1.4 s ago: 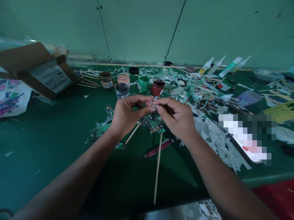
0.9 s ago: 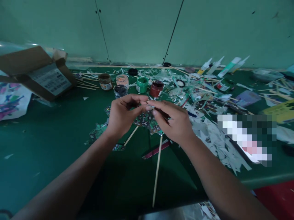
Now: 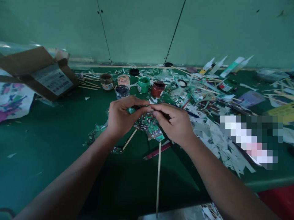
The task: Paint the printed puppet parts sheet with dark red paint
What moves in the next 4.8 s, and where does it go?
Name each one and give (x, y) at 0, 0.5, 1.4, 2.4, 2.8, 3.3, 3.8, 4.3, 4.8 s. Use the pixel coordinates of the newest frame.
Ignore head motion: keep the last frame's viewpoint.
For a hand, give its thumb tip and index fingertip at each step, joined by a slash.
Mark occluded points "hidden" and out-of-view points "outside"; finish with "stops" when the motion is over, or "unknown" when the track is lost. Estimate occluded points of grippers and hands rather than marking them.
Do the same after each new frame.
right hand: (154, 113)/(144, 109) (155, 113)/(144, 111) (153, 115)/(144, 113) (154, 112)/(149, 105) (154, 112)/(148, 105) (154, 114)/(151, 111) (156, 113)/(152, 111) stops

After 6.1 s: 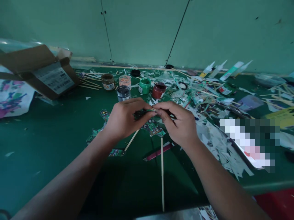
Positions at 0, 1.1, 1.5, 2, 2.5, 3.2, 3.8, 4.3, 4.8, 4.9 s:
green patterned paper puppet with wooden rods: (148, 126) (147, 124) (145, 122) (137, 122) (115, 128) stops
left hand: (156, 114)/(151, 111) (154, 105)/(154, 108) (151, 106)/(149, 108) (143, 95)/(144, 92) (93, 121)/(85, 111) (152, 176)/(148, 157) (143, 161)/(142, 170) (159, 109)/(158, 111) (159, 101)/(159, 105) (158, 100)/(158, 103)
right hand: (159, 110)/(151, 109) (158, 111)/(151, 101) (161, 109)/(153, 104) (154, 117)/(150, 114) (154, 114)/(159, 122) (158, 168)/(151, 173) (156, 167)/(142, 159) (164, 106)/(164, 112) (162, 102)/(164, 105) (161, 103)/(163, 105)

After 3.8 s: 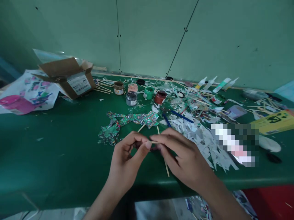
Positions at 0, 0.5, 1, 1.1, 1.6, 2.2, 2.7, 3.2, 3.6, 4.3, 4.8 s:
green patterned paper puppet with wooden rods: (129, 120) (129, 120) (129, 120) (129, 120) (148, 123) (148, 122) (148, 122) (148, 122) (146, 121) (148, 122) (149, 120)
left hand: (150, 142)/(149, 148) (162, 108)/(161, 110) (162, 103)/(162, 107) (161, 102)/(161, 105) (155, 115)/(154, 117) (154, 112)/(155, 115) (156, 112)/(157, 115) (156, 112)/(155, 116) (154, 111)/(154, 114) (159, 112)/(158, 112) (161, 107)/(159, 109)
right hand: (159, 146)/(149, 141) (166, 106)/(165, 111) (164, 105)/(165, 107) (163, 105)/(165, 107) (161, 113)/(162, 116) (158, 114)/(160, 118) (158, 113)/(160, 118) (157, 112)/(159, 117) (156, 112)/(158, 117) (158, 106)/(158, 111) (160, 105)/(160, 108)

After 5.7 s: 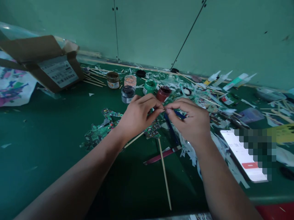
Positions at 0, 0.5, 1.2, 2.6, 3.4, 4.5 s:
left hand: (161, 108)/(160, 111) (163, 109)/(164, 111) (170, 110)/(169, 110) (166, 110)/(163, 116) (169, 102)/(167, 111) (165, 100)/(163, 106)
right hand: (169, 109)/(164, 112) (172, 109)/(167, 111) (175, 109)/(173, 111) (167, 116)/(168, 117) (170, 112)/(170, 114) (166, 106)/(165, 107)

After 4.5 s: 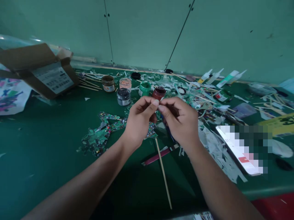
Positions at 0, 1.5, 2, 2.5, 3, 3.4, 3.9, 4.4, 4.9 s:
green patterned paper puppet with wooden rods: (118, 125) (147, 132) (148, 132) (148, 130) (150, 129) (151, 126) (147, 125) stops
left hand: (159, 101)/(157, 107) (152, 115)/(155, 117) (152, 113)/(156, 114) (152, 111)/(155, 114) (157, 118)/(164, 106) (156, 116)/(160, 107) (155, 115)/(159, 111) (154, 117)/(159, 112) (156, 118)/(162, 111)
right hand: (160, 106)/(160, 107) (157, 119)/(157, 123) (159, 115)/(159, 120) (158, 115)/(159, 119) (159, 112)/(159, 118) (154, 113)/(153, 117) (156, 112)/(153, 116) (155, 115)/(151, 119) (156, 120)/(154, 120)

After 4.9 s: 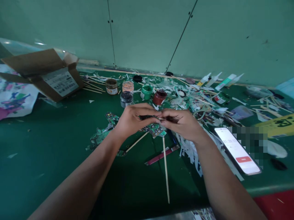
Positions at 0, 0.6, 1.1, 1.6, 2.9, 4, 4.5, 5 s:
left hand: (158, 121)/(164, 114) (161, 117)/(165, 110) (162, 115)/(162, 109) (161, 114)/(161, 109) (160, 114)/(159, 102) (158, 113)/(158, 114) (156, 110)/(157, 115) (156, 109)/(154, 116)
right hand: (158, 122)/(156, 122) (161, 117)/(156, 116) (161, 116)/(156, 116) (161, 116)/(155, 116) (160, 114)/(152, 112) (162, 111)/(155, 110) (162, 111)/(155, 110) (160, 114)/(156, 114)

